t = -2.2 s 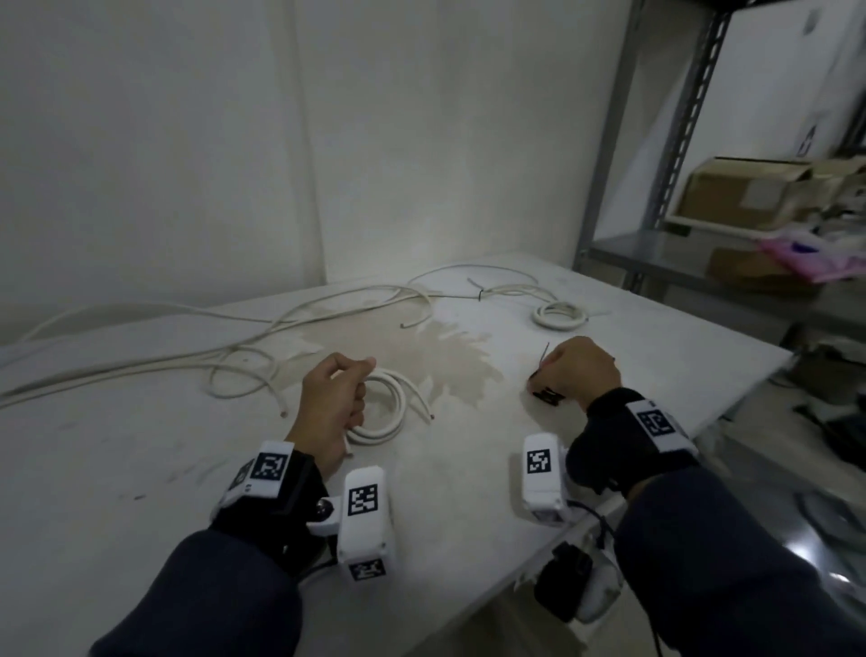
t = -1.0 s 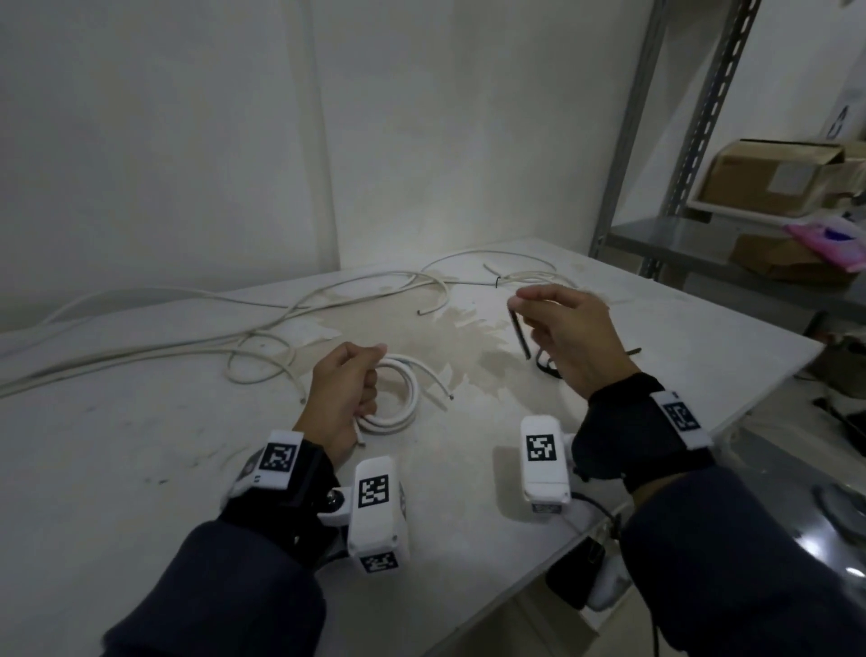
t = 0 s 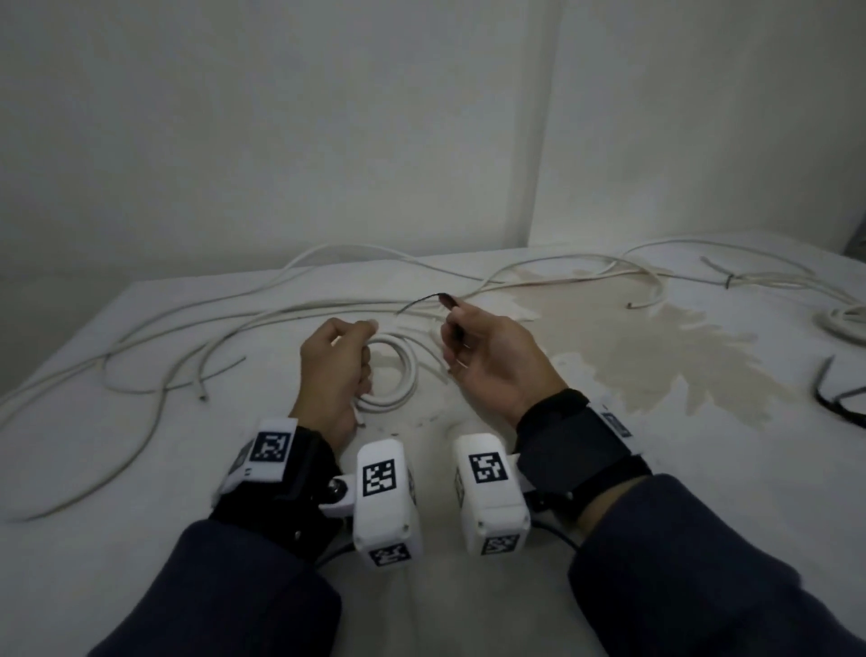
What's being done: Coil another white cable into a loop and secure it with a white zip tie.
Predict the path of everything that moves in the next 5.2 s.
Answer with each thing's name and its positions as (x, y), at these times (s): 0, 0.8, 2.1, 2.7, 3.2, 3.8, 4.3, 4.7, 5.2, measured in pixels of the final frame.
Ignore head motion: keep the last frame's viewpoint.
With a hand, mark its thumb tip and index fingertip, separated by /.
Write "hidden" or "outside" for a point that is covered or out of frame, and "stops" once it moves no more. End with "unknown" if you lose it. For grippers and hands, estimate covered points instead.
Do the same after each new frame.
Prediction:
small coiled white cable: (387, 371) (394, 379) (392, 380) (392, 377) (406, 381) (410, 381) (413, 382) stops
black zip tie: (433, 297) (473, 316) (433, 324) (410, 347) (432, 336) (425, 350) (427, 351) (433, 350) (437, 348)
left hand: (374, 325)/(352, 344) (385, 329)/(366, 348) (386, 328)/(371, 347) (378, 331)/(391, 334) (397, 323)/(418, 325) (401, 322)/(417, 321) (404, 321)/(418, 320) (412, 322)/(426, 323) (423, 323)/(436, 325)
right hand: (449, 313)/(441, 299) (432, 336)/(450, 285) (420, 326)/(412, 312) (415, 359)/(390, 345) (440, 297)/(425, 285) (430, 329)/(419, 320) (427, 331)/(417, 307) (431, 329)/(418, 310) (435, 322)/(432, 314)

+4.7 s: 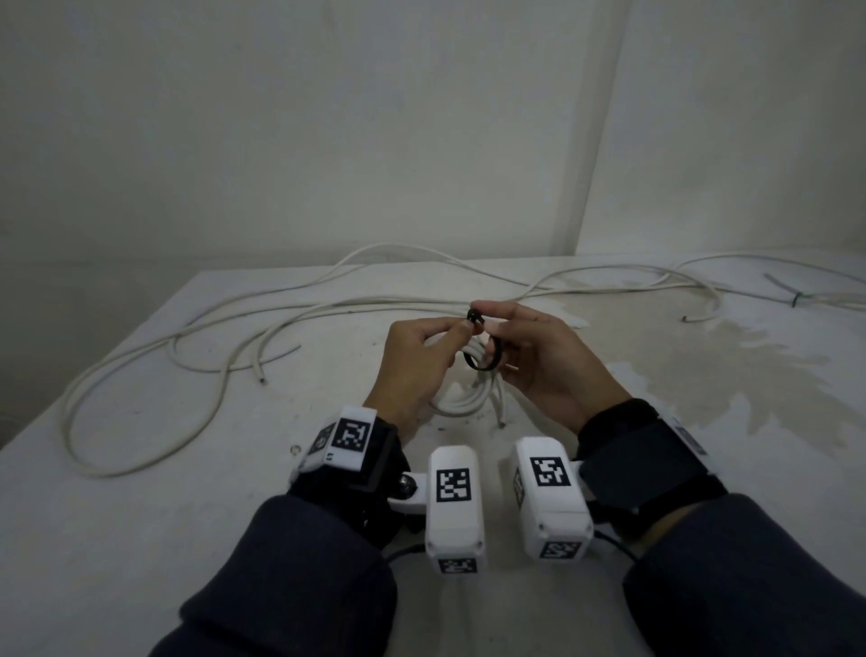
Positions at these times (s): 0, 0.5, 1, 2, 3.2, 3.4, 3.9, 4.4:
small coiled white cable: (463, 379) (466, 381) (465, 382) (476, 391) (478, 383) (482, 386) (492, 400) (497, 411)
black zip tie: (483, 348) (486, 346) (479, 334) (492, 332) (494, 310) (504, 307) (522, 314) (537, 330)
left hand: (463, 319)/(476, 322) (475, 321)/(486, 324) (468, 321)/(480, 320) (479, 322)/(493, 350) (472, 332)/(479, 341) (493, 332)/(488, 346) (515, 345)/(495, 359) (520, 354)/(502, 371)
right hand: (482, 328)/(472, 307) (486, 321)/(484, 313) (476, 335)/(475, 309) (497, 321)/(498, 314) (500, 316)/(490, 311) (491, 314)/(487, 319) (507, 319)/(508, 329) (513, 333)/(514, 341)

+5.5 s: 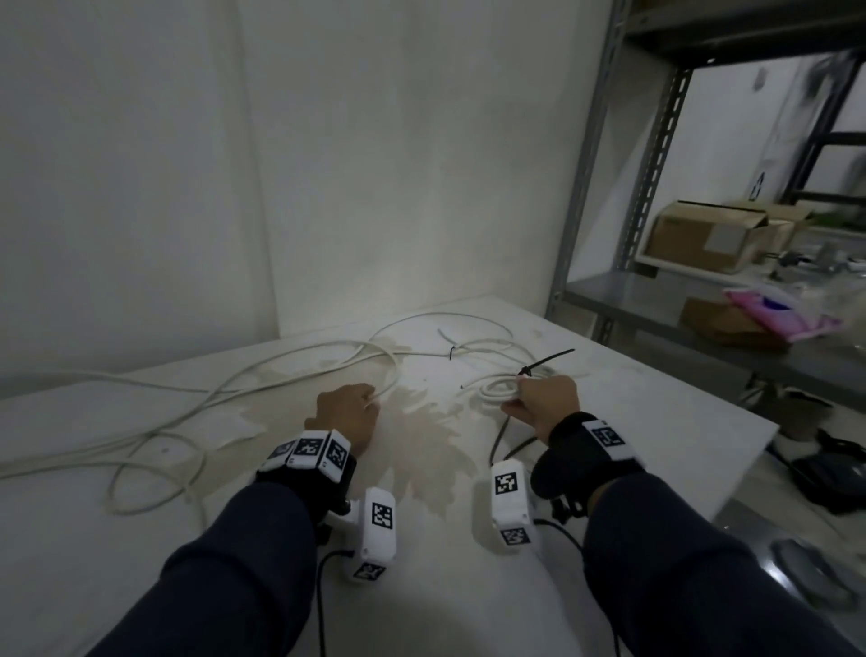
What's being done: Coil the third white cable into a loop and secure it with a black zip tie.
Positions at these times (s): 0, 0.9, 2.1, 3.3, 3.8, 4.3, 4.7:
black zip tie: (544, 362) (519, 356) (519, 356) (519, 356) hidden hidden hidden
long white cable: (250, 368) (305, 323) (100, 448) outside outside outside outside
left hand: (373, 400)/(372, 390) (249, 318)/(286, 348) outside outside outside outside outside
right hand: (512, 368)/(514, 376) (383, 429)/(358, 425) (331, 444)/(330, 440) (185, 457)/(182, 406) (119, 495)/(133, 437) outside outside

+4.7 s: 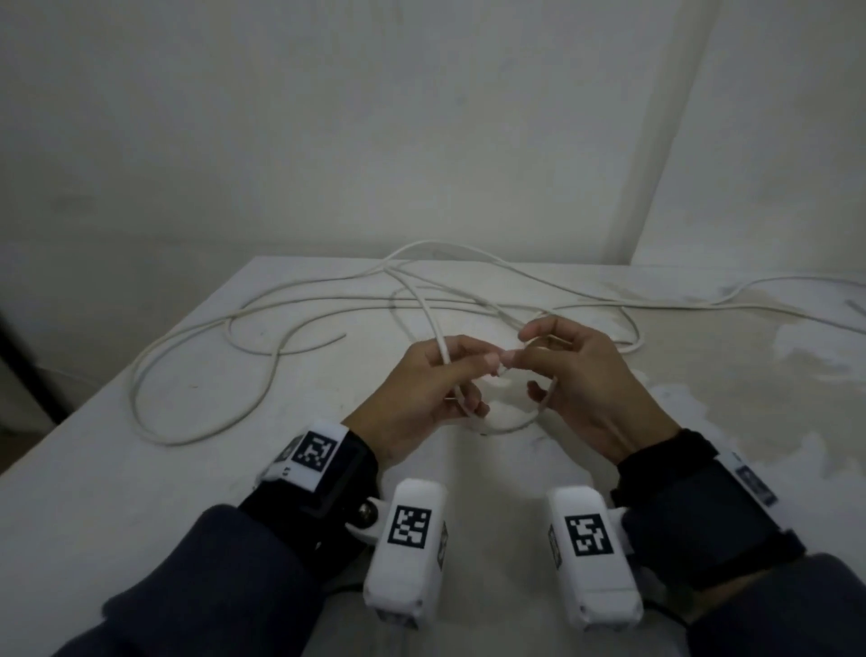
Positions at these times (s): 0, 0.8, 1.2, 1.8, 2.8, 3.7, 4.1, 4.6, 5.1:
long white cable: (441, 345) (440, 356) (451, 366) (453, 372) (462, 369) (473, 347) (470, 341) (495, 367) (488, 379)
left hand: (495, 363)/(505, 362) (490, 359)/(480, 338) (506, 386)/(489, 362) (480, 345)/(486, 340) (489, 363)/(492, 365) (477, 338)/(466, 346) (496, 351)/(507, 333) (428, 336)/(439, 332) (461, 318)/(472, 317)
right hand: (502, 359)/(522, 340) (499, 350)/(500, 319) (494, 341)/(491, 340) (527, 325)/(551, 349) (482, 428)/(481, 358) (498, 365)/(495, 335) (519, 322)/(495, 321) (576, 308)/(557, 321) (501, 343)/(527, 359)

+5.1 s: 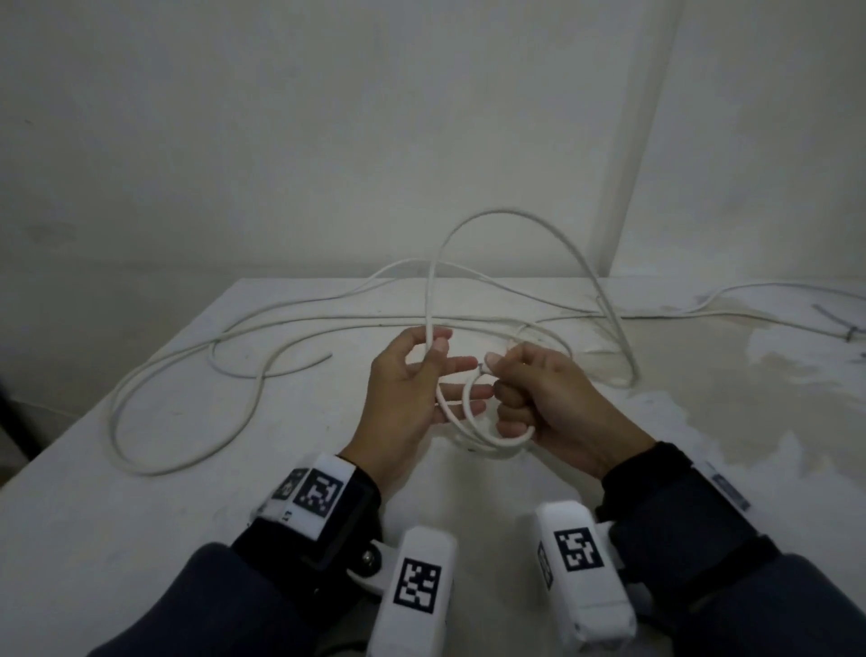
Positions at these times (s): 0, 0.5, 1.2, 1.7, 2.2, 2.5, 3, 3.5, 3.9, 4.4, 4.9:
long white cable: (474, 393) (504, 400) (499, 404) (497, 405) (405, 351) (418, 346) (423, 332) (468, 339) (474, 398) (459, 389) (468, 374)
left hand: (446, 333)/(456, 332) (480, 384)/(518, 370) (469, 373)/(489, 375) (473, 369)/(498, 367) (375, 321)/(402, 317) (390, 317)/(415, 315) (377, 301)/(401, 286) (434, 338)/(454, 326) (443, 376)/(478, 380) (442, 315)/(425, 372) (422, 316)/(470, 352)
right hand: (486, 356)/(511, 371) (483, 366)/(510, 377) (506, 362)/(499, 366) (503, 357)/(488, 358) (485, 323)/(481, 268) (517, 277)/(520, 251) (472, 345)/(436, 334) (500, 319)/(495, 322) (486, 364)/(465, 373) (466, 344)/(465, 347) (481, 319)/(463, 349)

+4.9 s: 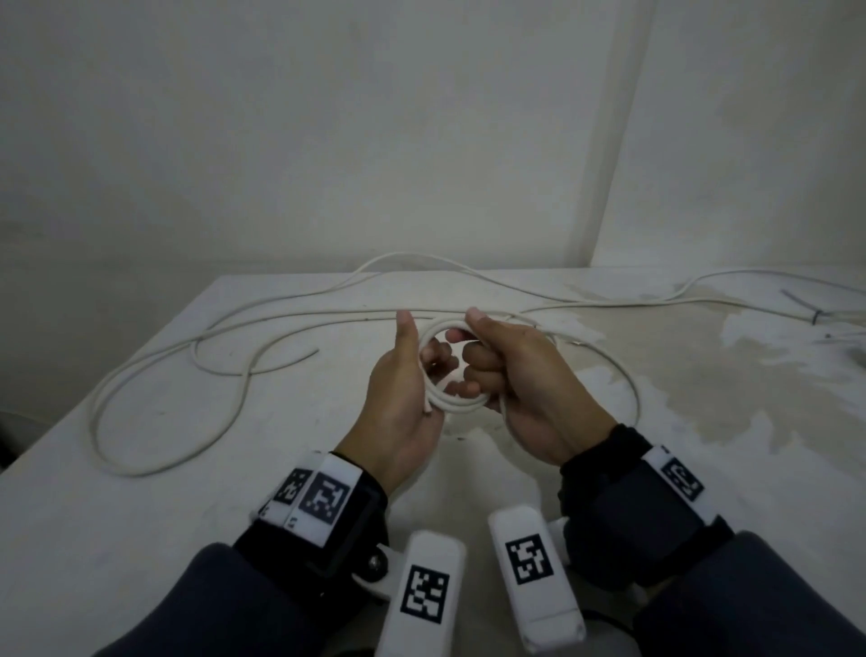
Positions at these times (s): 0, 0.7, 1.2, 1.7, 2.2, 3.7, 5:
long white cable: (456, 364) (496, 292) (490, 324) (478, 351) (469, 351) (471, 378) (450, 345)
left hand: (409, 309)/(457, 343) (537, 416)/(551, 432) (440, 318)/(436, 285) (451, 333)/(468, 299) (443, 325)/(463, 301) (442, 375)/(457, 359) (426, 278)/(410, 317)
right hand: (467, 310)/(451, 340) (544, 253)/(512, 265) (535, 284)/(504, 296) (507, 311)/(485, 323) (495, 319)/(481, 313) (483, 337)/(471, 333) (501, 273)/(505, 292)

